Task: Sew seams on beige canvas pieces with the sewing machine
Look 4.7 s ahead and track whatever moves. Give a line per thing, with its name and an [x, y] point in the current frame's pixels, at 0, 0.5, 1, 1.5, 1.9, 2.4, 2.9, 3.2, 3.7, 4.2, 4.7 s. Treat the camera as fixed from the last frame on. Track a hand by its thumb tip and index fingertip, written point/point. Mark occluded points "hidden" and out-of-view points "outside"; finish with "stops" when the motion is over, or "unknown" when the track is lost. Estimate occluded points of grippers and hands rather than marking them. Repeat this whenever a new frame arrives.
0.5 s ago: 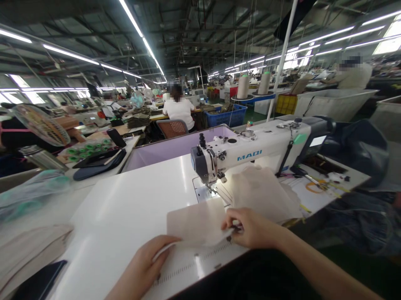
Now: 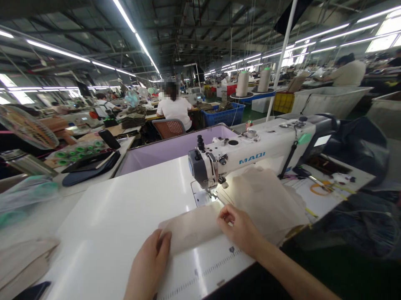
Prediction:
beige canvas piece: [191, 228] [191, 229] [193, 227] [193, 231] [194, 232] [197, 230] [203, 206] [202, 206] [203, 205] [202, 204] [204, 202]
left hand: [168, 233]/[167, 247] [165, 234]/[165, 243] [166, 233]/[166, 243] [164, 233]/[162, 245] [163, 233]/[164, 243] [170, 234]/[178, 233] [205, 198]/[203, 192] [204, 196]/[202, 191] [204, 195]/[202, 191] [203, 193]/[202, 191] [212, 221]/[219, 214]

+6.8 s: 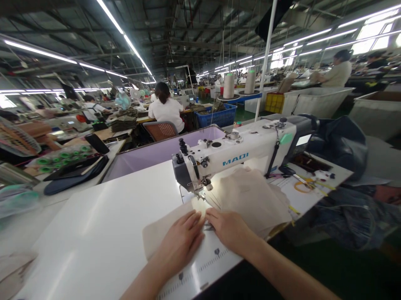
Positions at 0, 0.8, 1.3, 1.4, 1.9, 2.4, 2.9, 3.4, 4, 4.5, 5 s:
beige canvas piece: [173, 225] [168, 207] [168, 206] [167, 207] [168, 223] [169, 234] [170, 226] [171, 225] [172, 225] [171, 219] [168, 207]
small metal thread snips: [209, 226] [204, 214] [205, 220] [205, 221] [210, 217] [208, 226] [206, 221] [206, 222] [209, 226] [205, 219] [202, 214]
left hand: [202, 234]/[207, 219] [196, 210]/[199, 202] [195, 208]/[199, 200] [196, 209]/[199, 200] [199, 224]/[201, 212] [196, 225]/[202, 213] [197, 219]/[202, 208] [198, 220]/[201, 208] [200, 231]/[208, 219] [199, 222]/[204, 212] [195, 209]/[201, 203]
right hand: [213, 222]/[209, 224] [209, 211]/[206, 213] [211, 216]/[207, 216] [211, 216]/[206, 216] [215, 216]/[212, 218] [211, 222]/[205, 221] [211, 218]/[205, 219] [210, 218]/[205, 218] [213, 221]/[208, 222] [211, 214]/[206, 217] [208, 211]/[204, 213]

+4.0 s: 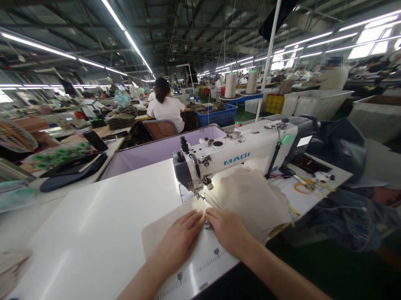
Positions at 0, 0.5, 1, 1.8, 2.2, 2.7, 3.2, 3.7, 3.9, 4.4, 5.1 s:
beige canvas piece: [171, 224] [170, 218] [167, 207] [166, 204] [163, 211] [184, 229] [172, 237] [169, 225] stops
small metal thread snips: [208, 226] [205, 219] [202, 214] [203, 222] [212, 213] [215, 210] [209, 229] [206, 218] stops
left hand: [200, 231]/[208, 219] [198, 222]/[204, 212] [195, 209]/[200, 202] [193, 206]/[199, 199] [183, 204]/[191, 203] [162, 225]/[158, 232] [181, 228]/[188, 222] [199, 213]/[202, 202] [200, 215]/[203, 204] [201, 217]/[204, 205] [201, 213]/[203, 202]
right hand: [212, 221]/[207, 221] [210, 214]/[205, 217] [208, 211]/[204, 213] [209, 217]/[203, 217] [215, 216]/[204, 208] [210, 210]/[206, 202] [210, 230]/[207, 231] [209, 217]/[203, 218] [209, 217]/[205, 220] [210, 219]/[205, 220] [210, 216]/[205, 216]

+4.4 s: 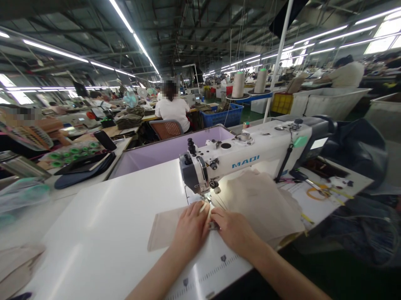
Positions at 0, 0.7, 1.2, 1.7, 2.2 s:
beige canvas piece: [175, 227] [175, 225] [175, 224] [177, 217] [175, 204]
small metal thread snips: [214, 226] [213, 224] [213, 225] [214, 227] [210, 217]
left hand: [207, 220]/[210, 207] [207, 216]/[209, 204] [207, 219]/[209, 207] [207, 230]/[214, 219] [202, 214]/[207, 208]
right hand: [217, 223]/[211, 223] [216, 219]/[211, 219] [217, 221]/[212, 222] [219, 222]/[215, 225] [214, 213]/[211, 216]

